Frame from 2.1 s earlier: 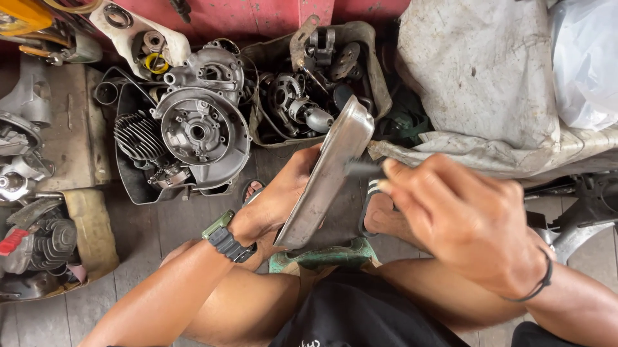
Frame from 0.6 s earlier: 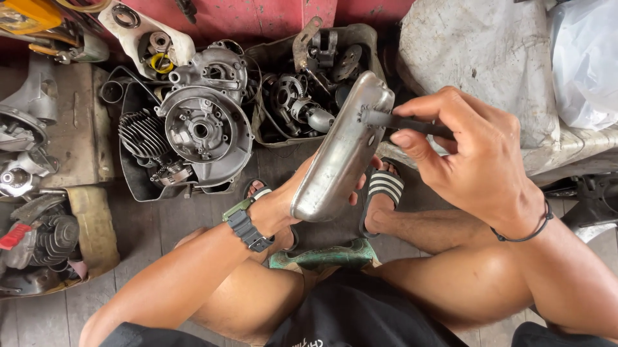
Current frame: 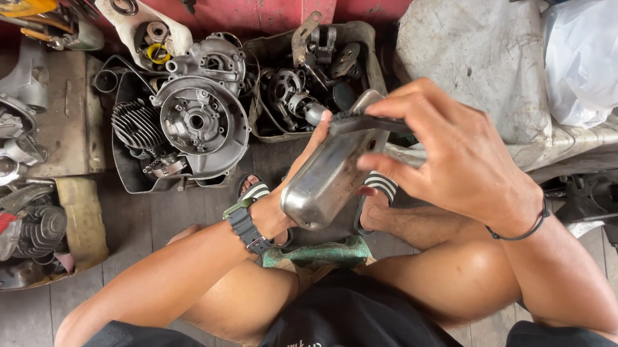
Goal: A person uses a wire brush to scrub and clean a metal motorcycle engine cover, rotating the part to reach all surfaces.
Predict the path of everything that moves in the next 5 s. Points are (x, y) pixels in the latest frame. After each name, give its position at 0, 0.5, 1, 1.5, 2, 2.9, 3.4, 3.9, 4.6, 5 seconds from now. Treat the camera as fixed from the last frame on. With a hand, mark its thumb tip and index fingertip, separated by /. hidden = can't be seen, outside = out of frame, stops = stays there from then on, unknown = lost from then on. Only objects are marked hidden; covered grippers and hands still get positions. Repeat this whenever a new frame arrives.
shiny metal engine cover: (335, 164) (331, 170) (341, 162) (360, 152) (363, 155) (367, 123) (368, 122) (366, 112) stops
black-handled wire brush: (379, 124) (343, 156) (362, 139) (389, 117) (399, 126) (453, 121) (429, 142) (383, 150) (415, 123) (388, 152)
left hand: (327, 115)/(378, 133) (331, 118)/(354, 150) (309, 106)/(377, 132) (326, 161)/(368, 138) (354, 190)/(363, 143) (361, 170)/(341, 174) (361, 170)/(356, 165) (358, 163)/(352, 170) (360, 160)/(358, 141) (359, 160)/(355, 158)
right hand: (362, 167)/(376, 109) (351, 208)/(356, 144) (362, 185)/(375, 118) (372, 181)/(404, 105) (379, 191)/(412, 117) (409, 129)/(433, 121) (390, 150)/(411, 135) (387, 162)/(399, 149) (417, 135)/(428, 127) (392, 164)/(401, 148)

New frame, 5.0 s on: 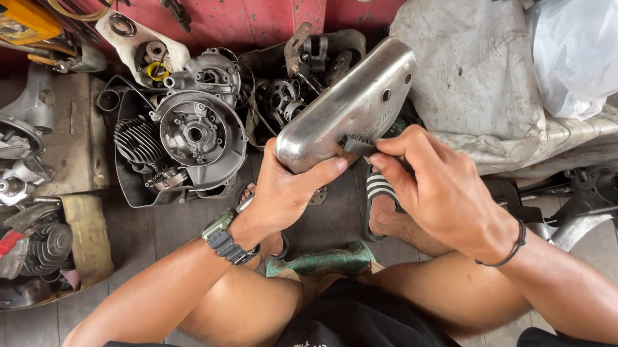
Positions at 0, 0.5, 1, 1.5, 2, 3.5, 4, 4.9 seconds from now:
shiny metal engine cover: (348, 109) (344, 109) (343, 108) (350, 116) (351, 113) (356, 120) (351, 119) (350, 115)
black-handled wire brush: (375, 151) (379, 146) (393, 126) (398, 126) (391, 144) (385, 156) (374, 160) (351, 173)
left hand: (344, 160)/(341, 159) (340, 160)/(340, 148) (338, 161)/(336, 128) (346, 165)/(345, 145) (346, 168)/(346, 138) (346, 171)/(349, 151) (348, 171)/(343, 168) (302, 132)/(341, 142)
right hand: (379, 163)/(387, 146) (379, 162)/(390, 146) (393, 141)/(407, 131) (400, 138)/(415, 132) (394, 160)/(410, 150) (387, 170)/(399, 151) (374, 177)/(387, 157) (361, 190)/(363, 171)

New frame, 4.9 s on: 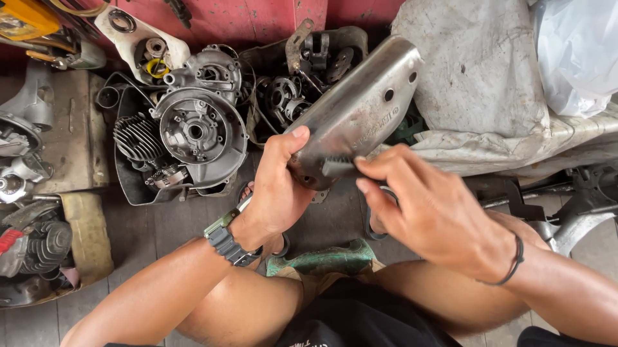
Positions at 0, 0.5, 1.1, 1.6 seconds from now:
shiny metal engine cover: (354, 112) (347, 102) (340, 102) (334, 99)
black-handled wire brush: (355, 171) (361, 163) (354, 173) (394, 139)
left hand: (306, 129)/(345, 140) (288, 116)/(326, 121) (279, 116)/(319, 118) (274, 116)/(307, 111)
right hand: (366, 188)/(367, 168) (371, 188)/(378, 165) (363, 193)/(368, 178) (391, 148)/(402, 134)

